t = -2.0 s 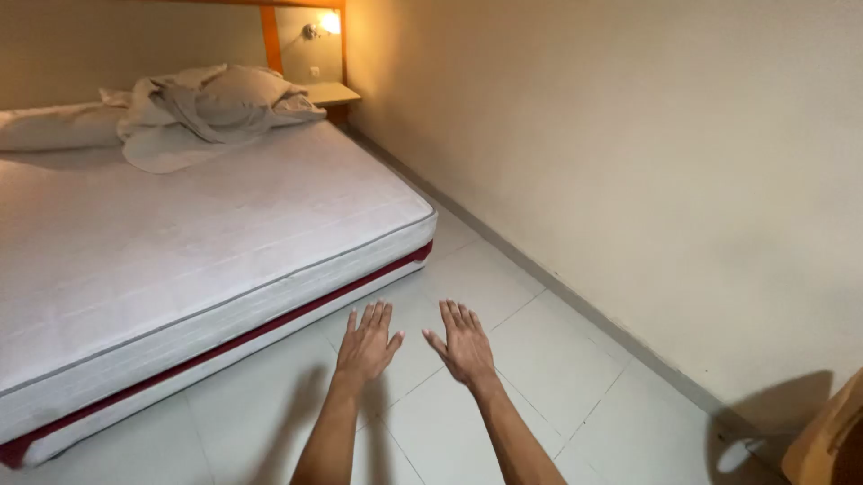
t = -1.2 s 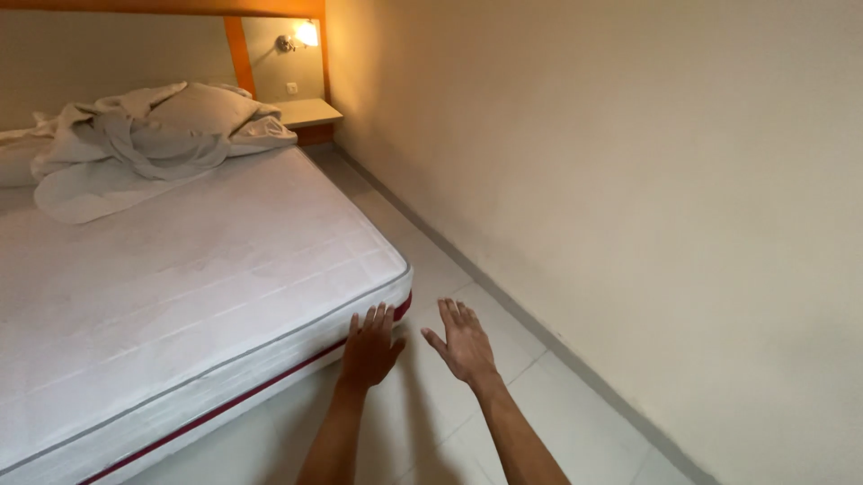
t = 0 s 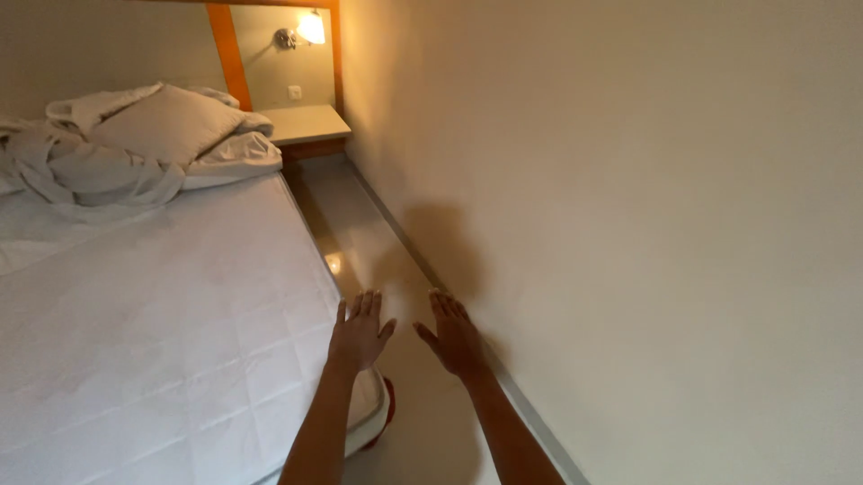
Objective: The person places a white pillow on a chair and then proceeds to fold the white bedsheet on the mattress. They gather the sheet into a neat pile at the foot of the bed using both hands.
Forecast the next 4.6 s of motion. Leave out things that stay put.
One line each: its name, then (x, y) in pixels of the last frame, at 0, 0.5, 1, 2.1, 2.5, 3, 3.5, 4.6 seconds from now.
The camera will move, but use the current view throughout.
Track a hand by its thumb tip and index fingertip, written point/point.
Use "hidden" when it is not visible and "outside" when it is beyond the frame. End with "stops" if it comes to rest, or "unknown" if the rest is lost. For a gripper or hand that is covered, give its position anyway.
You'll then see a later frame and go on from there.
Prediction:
white pillow: (169, 127) (169, 127) (169, 127) (169, 127) (169, 127) (169, 127) (169, 127) (237, 140)
left hand: (393, 321)/(375, 292) (391, 254)/(373, 232) (358, 187)/(339, 173) (324, 112)/(307, 104) (294, 102)/(276, 97) (259, 87)/(241, 82) (234, 103)/(216, 101) (225, 119)/(208, 107)
right hand: (413, 324)/(435, 290) (411, 248)/(423, 218) (372, 181)/(381, 162) (338, 96)/(337, 83) (310, 88)/(306, 74) (276, 72)/(272, 62) (241, 83)/(233, 73) (236, 119)/(220, 102)

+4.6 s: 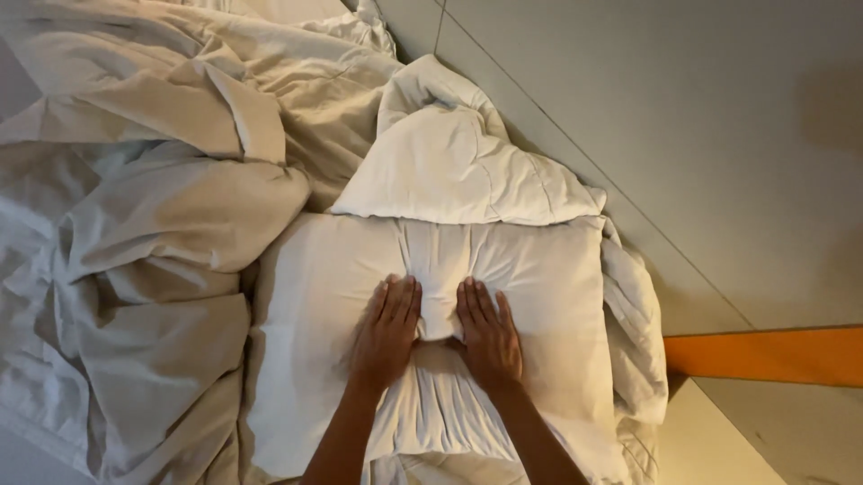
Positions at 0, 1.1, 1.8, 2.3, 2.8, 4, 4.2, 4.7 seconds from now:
white pillow: (431, 339) (458, 391) (466, 412) outside outside outside outside hidden
left hand: (417, 332)/(415, 284) (435, 362)/(445, 308) (441, 359)/(467, 299) outside/(511, 459) outside outside unknown
right hand: (448, 341)/(462, 285) (495, 363)/(504, 318) (542, 385)/(554, 329) outside outside unknown

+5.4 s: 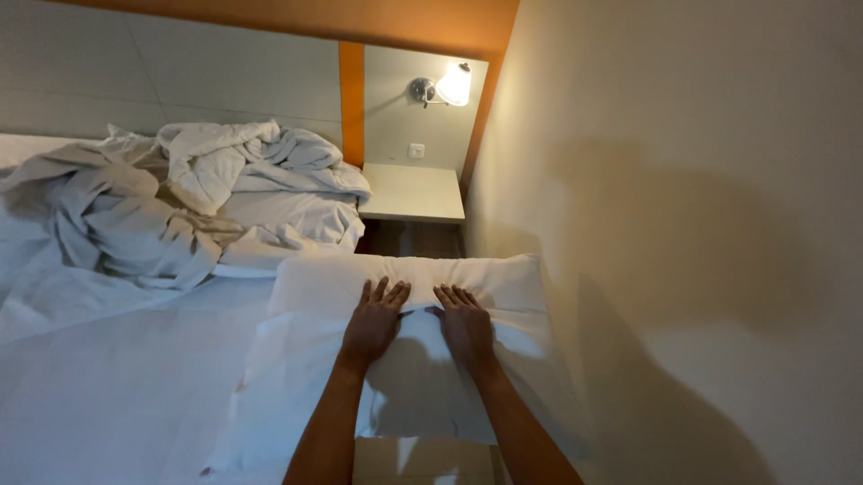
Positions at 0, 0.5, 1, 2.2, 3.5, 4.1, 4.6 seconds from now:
white pillow: (411, 350) (425, 426) outside outside outside hidden hidden
left hand: (396, 317)/(405, 283) (411, 388)/(423, 352) (420, 456)/(435, 414) outside outside outside unknown
right hand: (430, 308)/(438, 287) (456, 384)/(463, 359) (467, 457)/(480, 426) outside outside unknown

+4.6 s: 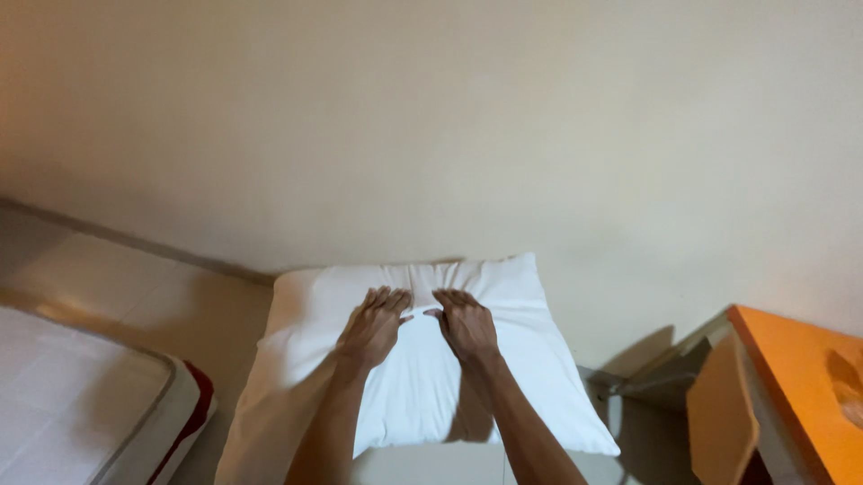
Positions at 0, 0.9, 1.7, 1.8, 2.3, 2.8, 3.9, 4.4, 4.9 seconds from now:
white pillow: (413, 356) outside hidden hidden hidden hidden hidden hidden hidden
left hand: (401, 318)/(407, 294) outside outside outside unknown
right hand: (432, 310)/(438, 293) outside outside unknown

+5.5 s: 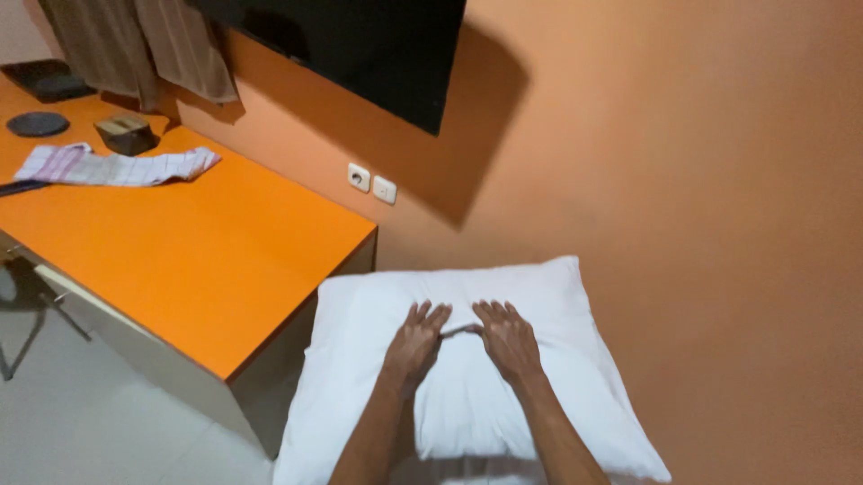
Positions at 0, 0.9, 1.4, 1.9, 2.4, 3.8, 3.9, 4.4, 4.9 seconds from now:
white pillow: (456, 369) (515, 327) (515, 327) (515, 327) (515, 327) hidden hidden hidden hidden
left hand: (436, 335)/(446, 307) (472, 341)/(461, 316) (436, 297)/(424, 273) (331, 281)/(304, 257) (124, 395)/(61, 382) outside unknown
right hand: (477, 328)/(477, 305) (477, 333)/(490, 302) (458, 286)/(468, 257) (345, 274)/(349, 237) (152, 367)/(145, 312) outside outside unknown

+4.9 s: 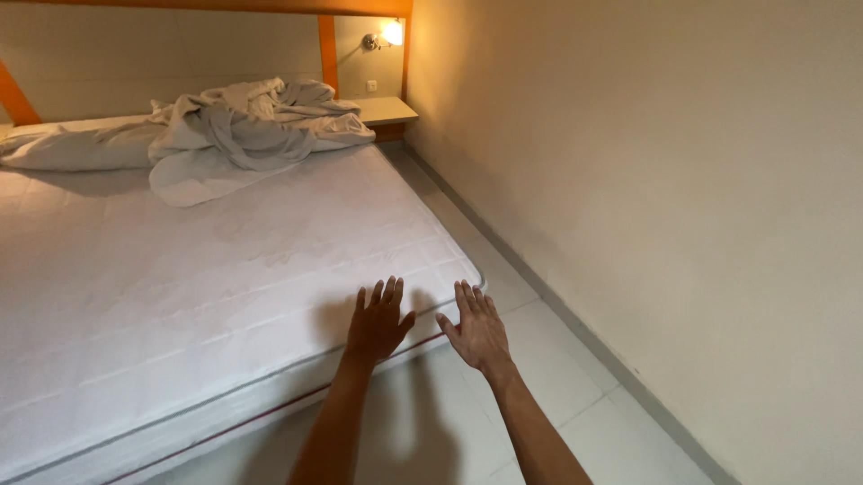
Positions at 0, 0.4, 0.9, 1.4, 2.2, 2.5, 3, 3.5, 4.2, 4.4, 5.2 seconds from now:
left hand: (413, 313)/(396, 278) (435, 258)/(419, 231) (463, 215)/(448, 193) (462, 172)/(448, 155) (456, 134)/(439, 122) (448, 128)/(430, 115) (412, 107)/(395, 96) (384, 95)/(368, 86) (353, 83)/(337, 75) (347, 83)/(331, 75) (325, 110)/(309, 100)
right hand: (438, 315)/(461, 282) (455, 255)/(470, 229) (477, 211)/(489, 191) (473, 171)/(481, 157) (469, 126)/(470, 113) (460, 117)/(459, 104) (429, 94)/(428, 81) (398, 79)/(395, 69) (362, 73)/(357, 62) (354, 74)/(348, 63) (327, 89)/(320, 81)

